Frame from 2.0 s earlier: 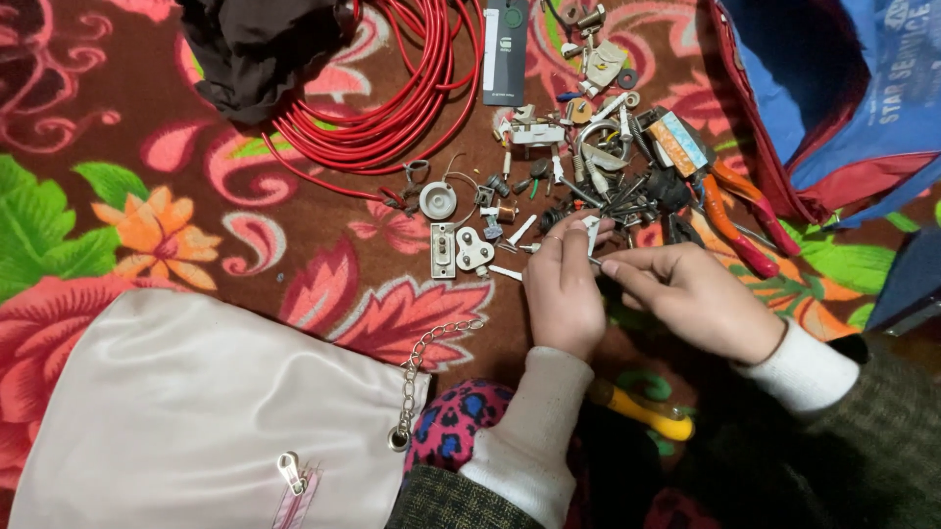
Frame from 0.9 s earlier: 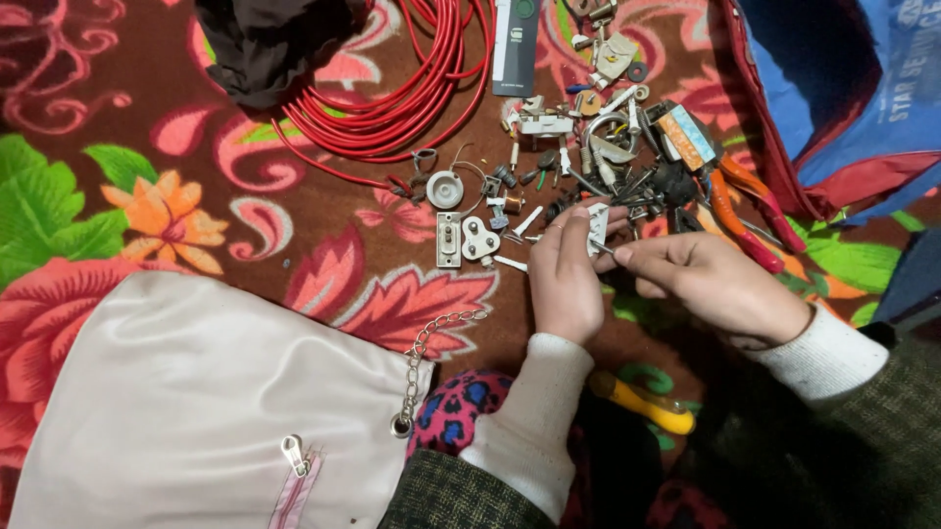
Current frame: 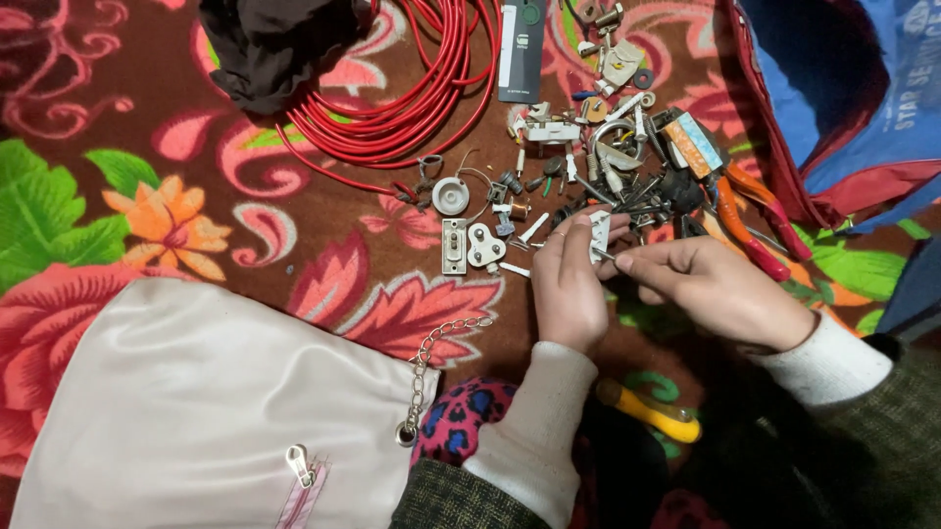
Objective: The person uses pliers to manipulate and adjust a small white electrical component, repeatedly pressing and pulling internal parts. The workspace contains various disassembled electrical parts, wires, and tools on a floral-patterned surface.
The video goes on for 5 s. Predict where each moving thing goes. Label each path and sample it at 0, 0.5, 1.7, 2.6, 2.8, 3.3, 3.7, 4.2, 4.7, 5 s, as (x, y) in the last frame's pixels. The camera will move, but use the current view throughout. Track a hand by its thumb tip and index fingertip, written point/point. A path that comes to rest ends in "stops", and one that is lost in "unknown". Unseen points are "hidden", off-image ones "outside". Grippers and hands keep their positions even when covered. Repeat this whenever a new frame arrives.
small white electrical socket block: (598, 237) (601, 240) (600, 235) (590, 234) (589, 243) (595, 249) (599, 251) (598, 252) (605, 259) (605, 259)
long metal nail: (607, 257) (612, 264) (611, 256) (661, 262) (683, 283) (654, 300) (656, 304) (652, 310) (644, 312) (660, 310)
left hand: (584, 221)/(611, 210) (586, 225)/(614, 214) (585, 221)/(615, 207) (575, 188)/(607, 202) (575, 191)/(597, 216) (589, 200)/(605, 232) (599, 206)/(613, 235) (600, 211)/(613, 238) (608, 216)/(622, 245) (605, 217)/(620, 243)
right hand: (623, 251)/(620, 288) (627, 268)/(612, 291) (625, 261)/(617, 291) (681, 281)/(659, 254) (664, 291)/(657, 271) (638, 295)/(631, 279) (637, 306)/(627, 274) (627, 304)/(610, 275) (630, 320)/(615, 286) (635, 307)/(613, 280)

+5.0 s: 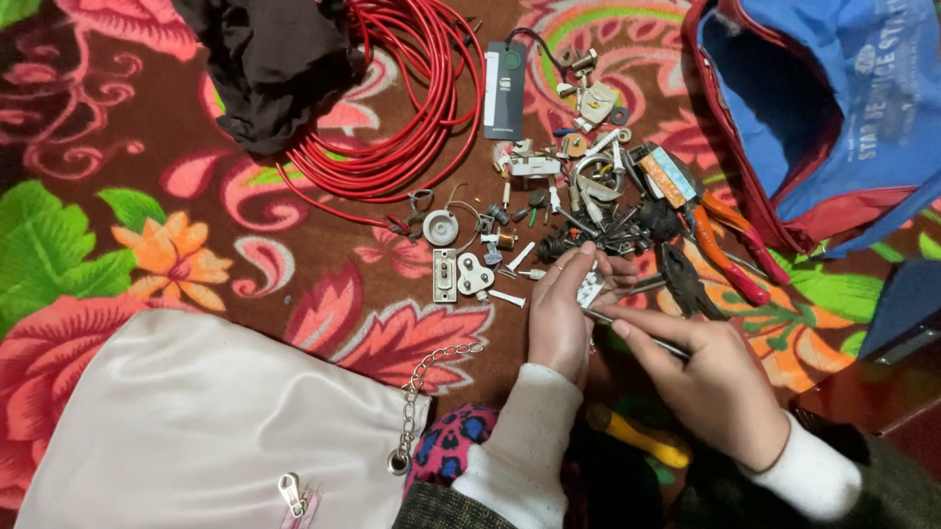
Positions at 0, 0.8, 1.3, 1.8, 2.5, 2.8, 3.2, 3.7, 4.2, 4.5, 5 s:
long metal nail: (645, 336) (643, 344) (627, 347) (625, 346) (633, 329) (637, 340) (638, 335) (634, 314) (658, 332) (662, 331) (614, 315)
right hand: (621, 334)/(600, 307) (618, 339)/(597, 313) (610, 345)/(591, 314) (603, 346)/(591, 315) (619, 339)/(642, 320) (703, 397)/(648, 354) (697, 365)/(612, 330) (677, 337)/(646, 292) (636, 346)/(602, 297) (689, 286)/(618, 300) (636, 332)/(619, 310)

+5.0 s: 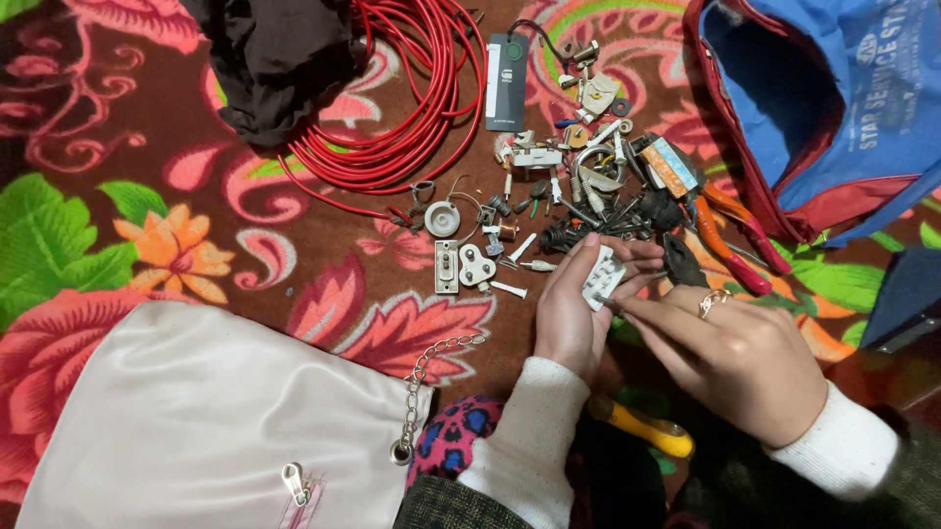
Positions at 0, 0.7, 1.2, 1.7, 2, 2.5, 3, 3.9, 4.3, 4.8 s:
small white electrical socket block: (603, 278) (589, 269) (582, 259) (586, 258) (591, 262) (596, 262) (579, 262) (597, 266) (596, 262) (601, 269)
long metal nail: (617, 306) (644, 317) (637, 301) (664, 264) (645, 254) (642, 245) (668, 310) (652, 319) (648, 320) (654, 328)
left hand: (598, 239)/(623, 257) (582, 238)/(602, 251) (554, 219)/(594, 227) (639, 243)/(640, 218) (647, 246)/(652, 224) (578, 210)/(623, 208) (557, 215)/(601, 220) (587, 222)/(623, 242) (589, 223)/(618, 248) (596, 224)/(613, 261)
right hand: (640, 322)/(623, 301) (610, 312)/(600, 303) (649, 270)/(595, 278) (685, 283)/(644, 242) (670, 270)/(642, 254) (666, 260)/(621, 236) (642, 314)/(628, 286) (621, 314)/(610, 289) (611, 313)/(604, 293) (612, 317)/(600, 298)

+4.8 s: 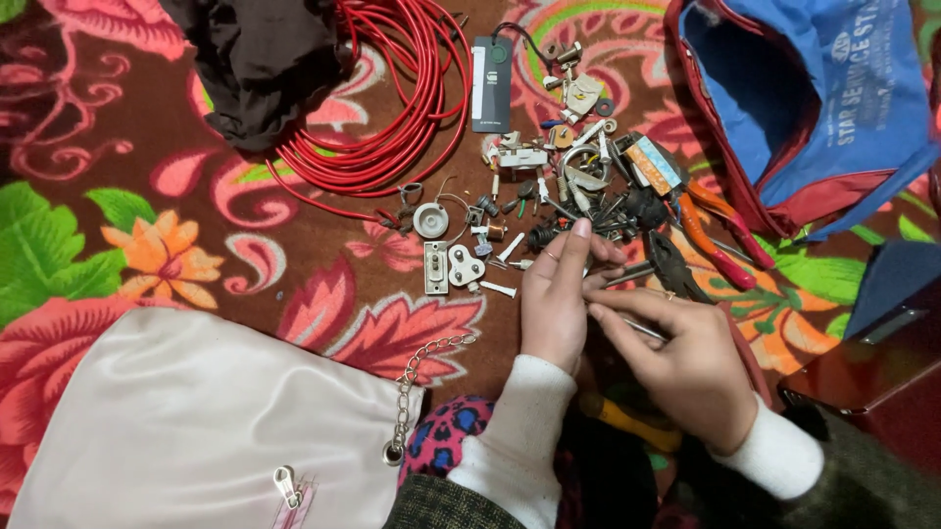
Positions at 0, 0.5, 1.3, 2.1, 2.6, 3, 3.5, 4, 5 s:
small white electrical socket block: (587, 269) (580, 267) (571, 265) (565, 271) (563, 270) (558, 269) stops
long metal nail: (640, 326) (589, 294) (577, 295) (630, 301) (626, 300) (618, 314) (620, 298) stops
left hand: (580, 224)/(599, 260) (565, 220)/(592, 251) (553, 225)/(600, 235) (548, 231)/(583, 245) (545, 234)/(578, 246) (532, 232)/(563, 246) stops
right hand: (598, 316)/(586, 297) (593, 303)/(579, 293) (593, 321)/(579, 294) (591, 297)/(582, 290) (592, 301)/(580, 297) (589, 311)/(577, 292) (584, 297)/(570, 297) (577, 296)/(566, 295) (579, 292)/(564, 287)

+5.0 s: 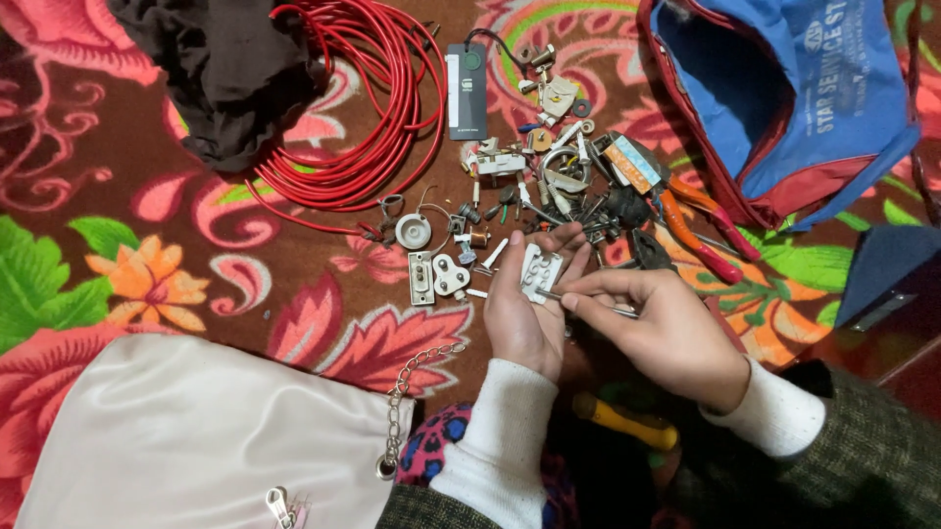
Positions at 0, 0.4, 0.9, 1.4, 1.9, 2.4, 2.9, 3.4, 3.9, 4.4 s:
small white electrical socket block: (540, 273) (542, 270) (551, 278) (560, 277) (564, 274) (572, 276) (574, 277) (570, 276) (564, 282) (563, 285)
long metal nail: (606, 306) (610, 312) (608, 323) (604, 319) (561, 299) (567, 298) (572, 297) (577, 296) (623, 309) (564, 306)
left hand: (516, 235)/(548, 250) (517, 228)/(545, 241) (530, 231)/(560, 256) (543, 233)/(571, 260) (517, 236)/(579, 270) (539, 237)/(592, 273) (559, 243)/(590, 266) (547, 234)/(601, 230) (510, 234)/(599, 221) (516, 233)/(600, 238)
right hand: (566, 297)/(551, 293) (583, 308)/(566, 294) (581, 324)/(573, 304) (574, 320)/(566, 296) (582, 333)/(570, 303) (592, 335)/(573, 300) (603, 326)/(573, 302) (591, 300)/(578, 305) (589, 310)/(584, 306) (583, 327)/(572, 306)

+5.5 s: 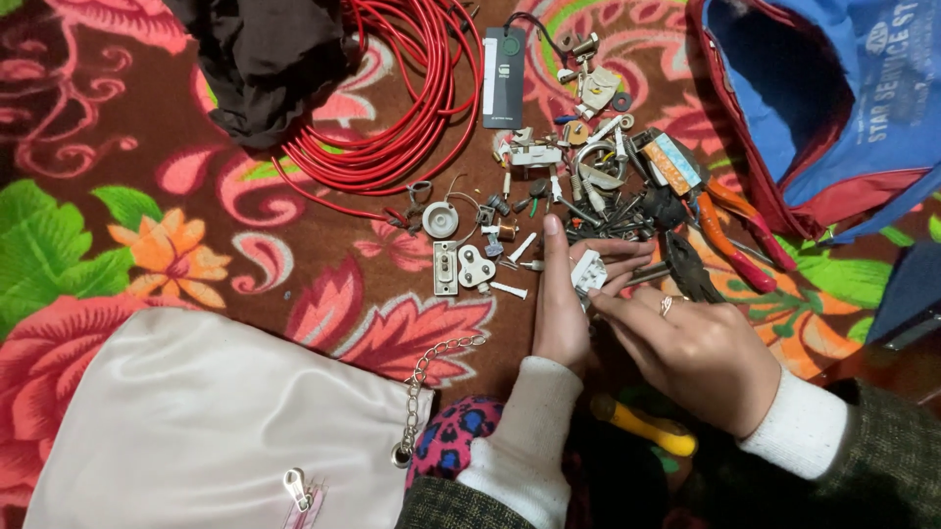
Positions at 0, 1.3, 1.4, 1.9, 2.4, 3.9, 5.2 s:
long metal nail: (585, 297) (650, 319) (655, 320) (655, 308) (656, 296) (636, 305) (667, 315)
left hand: (547, 218)/(634, 250) (556, 223)/(639, 257) (560, 225)/(641, 258) (545, 225)/(636, 249) (546, 224)/(634, 248) (511, 213)/(579, 196) (525, 206)/(627, 195)
right hand: (613, 322)/(600, 300) (618, 341)/(601, 305) (619, 322)/(607, 306) (616, 327)/(599, 305) (614, 297)/(599, 297) (627, 308)/(596, 287) (645, 312)/(637, 302)

